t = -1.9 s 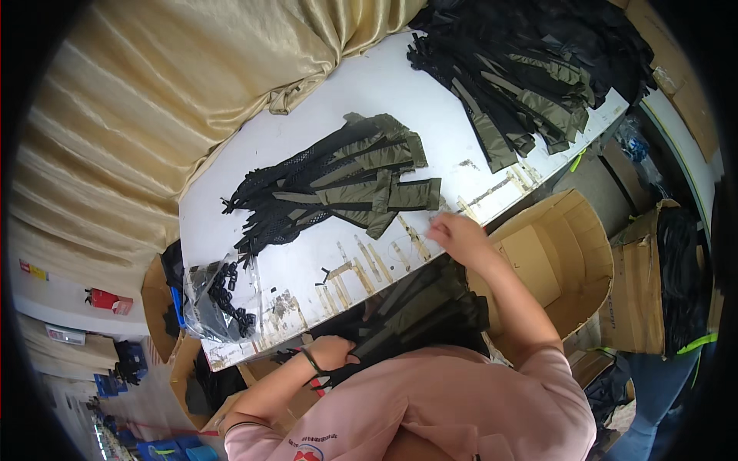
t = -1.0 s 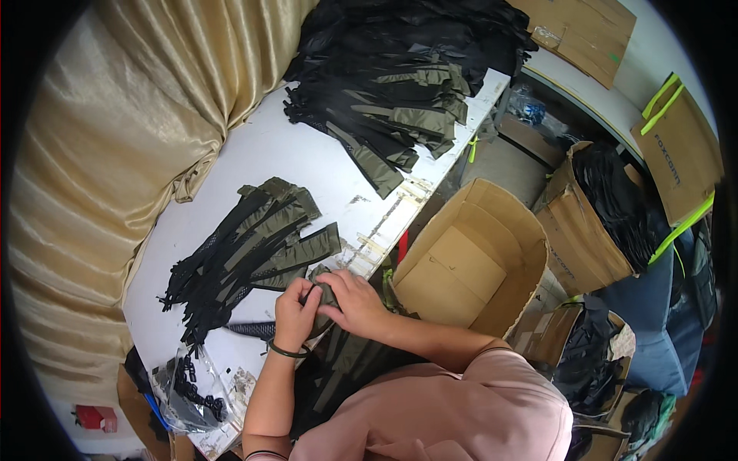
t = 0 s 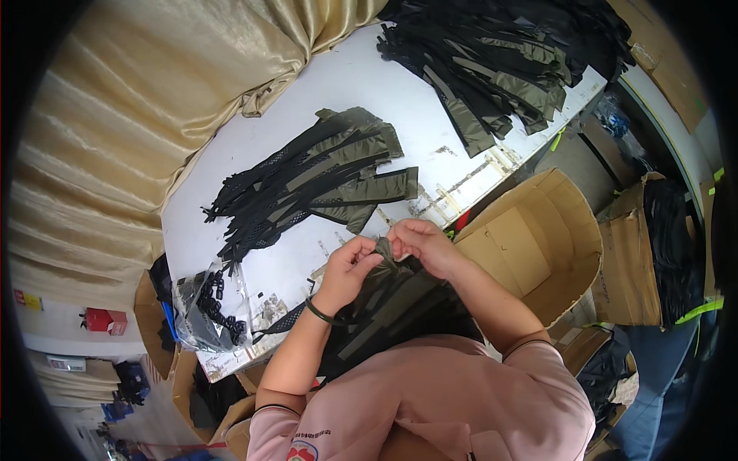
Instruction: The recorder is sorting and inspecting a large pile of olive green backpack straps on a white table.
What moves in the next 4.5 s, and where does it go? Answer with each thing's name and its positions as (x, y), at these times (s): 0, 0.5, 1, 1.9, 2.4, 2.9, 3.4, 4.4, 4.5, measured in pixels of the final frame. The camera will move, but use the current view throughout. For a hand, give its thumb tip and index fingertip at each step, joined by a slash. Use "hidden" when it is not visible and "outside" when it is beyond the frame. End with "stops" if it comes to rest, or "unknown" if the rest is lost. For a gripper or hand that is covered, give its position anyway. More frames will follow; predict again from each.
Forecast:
olive green backpack strap: (352, 288) (354, 298) (357, 300) (375, 323) hidden hidden hidden hidden hidden
olive green backpack strap: hidden hidden hidden (315, 176) (328, 236) (337, 239) (346, 273) (345, 289) (346, 292)
left hand: (381, 259)/(379, 255) (372, 257)/(376, 248) (375, 258)/(381, 262) (352, 281)/(339, 279) (347, 249)/(338, 222) (358, 234)/(348, 205) (368, 233)/(360, 234) (370, 251)/(369, 244) (363, 249)/(365, 240)
right hand: (398, 232)/(396, 244) (393, 260)/(392, 255) (394, 256)/(396, 250) (370, 168)/(347, 143) (373, 231)/(366, 212) (390, 224)/(386, 214) (385, 233)/(383, 213) (392, 233)/(387, 240) (387, 257)/(380, 262)

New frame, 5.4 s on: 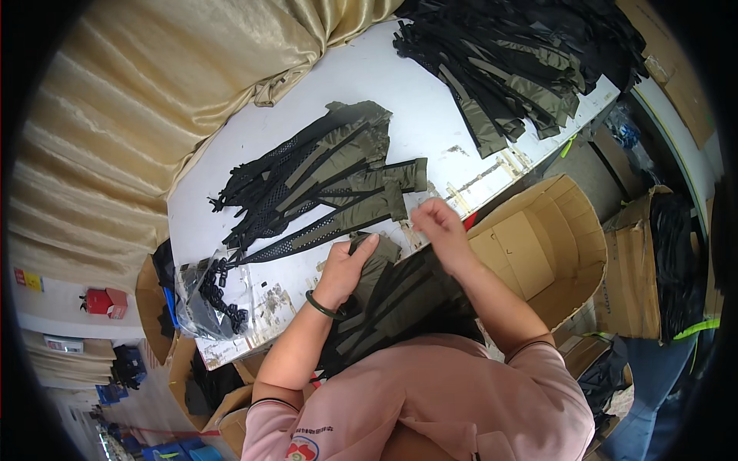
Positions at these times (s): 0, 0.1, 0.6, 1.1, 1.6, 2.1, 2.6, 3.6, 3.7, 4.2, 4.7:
olive green backpack strap: (360, 290) (362, 294) (380, 294) (393, 317) hidden hidden hidden hidden hidden hidden hidden
olive green backpack strap: (327, 228) (327, 228) (327, 228) (327, 228) (331, 250) (348, 264) (346, 276) (369, 283) (368, 286) (385, 318) (389, 318)
left hand: (375, 238)/(384, 249) (381, 245)/(387, 256) (397, 283)/(388, 286) (368, 291)/(356, 289) (388, 222)/(383, 214) (401, 237)/(390, 239) (384, 228)/(386, 223) (387, 230)/(393, 238) (383, 230)/(391, 241) (354, 353)/(337, 341) (316, 194)/(310, 185)
right hand: (412, 218)/(415, 221) (402, 221)/(402, 221) (406, 230)/(409, 233) (417, 217)/(431, 209) (403, 226)/(405, 218) (407, 208)/(413, 212) (404, 230)/(400, 231) (402, 232)/(408, 224) (402, 236)/(404, 226) (460, 300)/(463, 285) (453, 261)/(464, 248)

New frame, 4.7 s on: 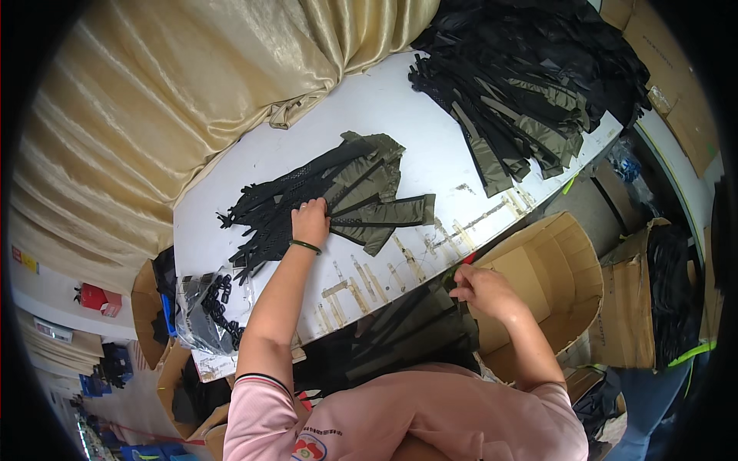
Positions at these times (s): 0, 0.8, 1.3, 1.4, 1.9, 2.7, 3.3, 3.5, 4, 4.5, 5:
olive green backpack strap: (323, 207) (357, 309) (369, 319) (368, 320) (371, 331) (370, 332) (372, 329) (389, 321) (387, 345) (387, 342) hidden
olive green backpack strap: hidden hidden hidden hidden hidden hidden hidden hidden (333, 212) (327, 210) (353, 287)
left hand: (327, 220)/(323, 211) (383, 269)/(374, 262) (399, 273)/(389, 273) (399, 279)/(388, 279) (404, 293)/(398, 288) (402, 287)/(406, 286) (397, 284)/(402, 288) (397, 332)/(405, 315) (370, 363)/(357, 350) (333, 219)/(324, 204) (353, 301)/(347, 295)
right hand: (457, 295)/(468, 282) (402, 275)/(408, 257) (412, 266)/(411, 251) (410, 266)/(408, 257) (409, 274)/(409, 280) (413, 280)/(419, 274) (404, 295)/(403, 287) (424, 277)/(433, 271) (450, 315)/(459, 309) (450, 298)/(456, 282) (411, 261)/(423, 238)

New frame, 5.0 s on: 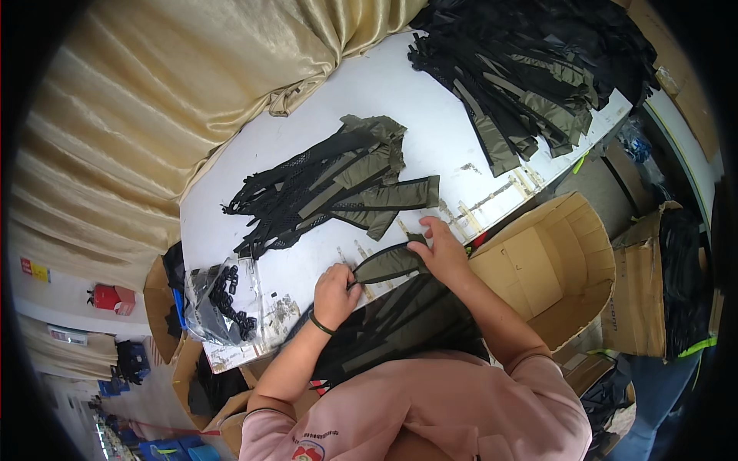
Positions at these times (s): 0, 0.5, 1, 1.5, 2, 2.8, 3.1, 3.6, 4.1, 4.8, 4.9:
olive green backpack strap: (355, 274) (370, 300) (372, 302) (393, 312) (373, 310) (378, 308) (382, 309) (389, 335) (391, 338) hidden hidden
small pile of olive and black mesh straps: (324, 177) (324, 177) (324, 177) (324, 177) (324, 177) (324, 177) (324, 177) (324, 177) (325, 181) (333, 209) (330, 210)
left hand: (357, 288)/(350, 283) (403, 259)/(393, 251) (404, 261)/(397, 260) (411, 284)/(406, 281) (395, 264)/(402, 259) (404, 263)/(410, 265) (406, 263)/(413, 267) (367, 337)/(358, 332) (342, 218)/(322, 188) (369, 262)/(351, 232) (386, 257)/(374, 229)
right hand: (415, 246)/(426, 221) (421, 260)/(420, 245) (411, 259)/(408, 242) (419, 244)/(423, 246) (421, 264)/(415, 261) (422, 266)/(426, 256) (445, 233)/(443, 230) (450, 311)/(459, 302) (453, 311)/(465, 298) (419, 211)/(425, 208) (413, 228)/(417, 224)

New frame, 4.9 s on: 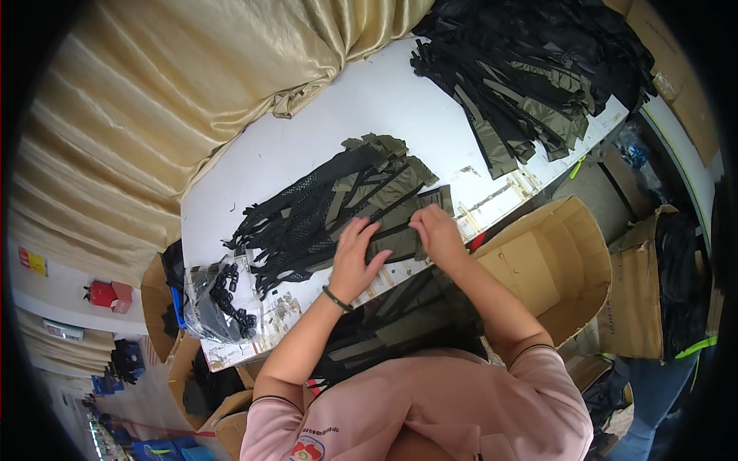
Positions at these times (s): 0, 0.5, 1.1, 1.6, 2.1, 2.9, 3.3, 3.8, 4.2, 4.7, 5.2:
olive green backpack strap: (360, 251) (399, 285) (373, 291) (371, 295) (371, 296) (387, 337) (395, 338) hidden hidden hidden hidden
olive green backpack strap: hidden hidden hidden hidden hidden (354, 223) (353, 227) (364, 306) (373, 312) (388, 319) (368, 320)
left hand: (388, 255)/(377, 226) (432, 295)/(422, 293) (416, 278)/(407, 273) (394, 253)/(399, 247) (392, 252)/(400, 258) (356, 303)/(350, 292) (371, 231)/(359, 222) (391, 274)/(389, 268) (406, 267)/(398, 264) (409, 290)/(398, 289) (394, 273)/(400, 267)
right hand: (414, 227)/(419, 223) (471, 209)/(472, 215) (421, 265)/(420, 268) (418, 279)/(409, 268) (429, 254)/(434, 247) (467, 319)/(469, 310) (443, 266)/(444, 258) (411, 258)/(415, 240) (414, 268)/(414, 246) (417, 255)/(421, 263) (413, 303)/(406, 303)

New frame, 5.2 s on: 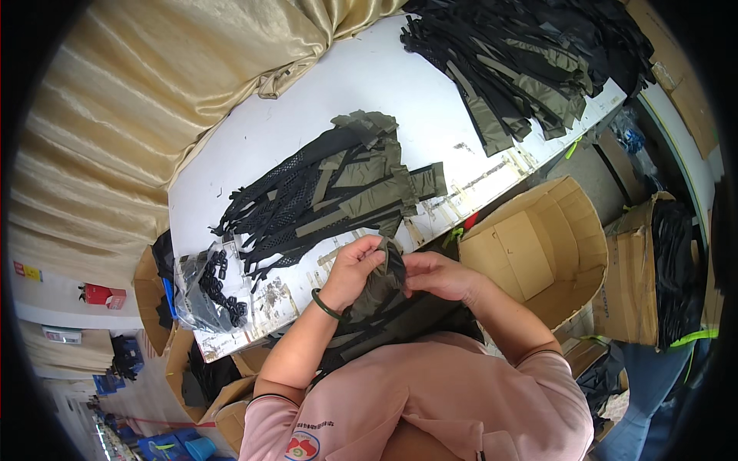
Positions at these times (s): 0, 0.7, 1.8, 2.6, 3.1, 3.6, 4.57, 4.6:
olive green backpack strap: (360, 305) (358, 306) (385, 331) (385, 324) hidden hidden hidden hidden
olive green backpack strap: hidden hidden (342, 222) (339, 220) (338, 270) (337, 276) (342, 285) (342, 285)
left hand: (385, 255)/(392, 249) (382, 250)/(388, 258) (342, 368)/(332, 355) (371, 234)/(363, 226) (388, 236)/(376, 231) (385, 242)/(369, 247) (388, 244)/(391, 230) (388, 245)/(391, 232)
right hand: (406, 287)/(398, 286) (394, 274)/(403, 263) (464, 277)/(477, 271) (411, 188)/(409, 175) (392, 232)/(387, 211) (387, 213)/(391, 213) (400, 237)/(403, 230) (400, 235)/(403, 227)

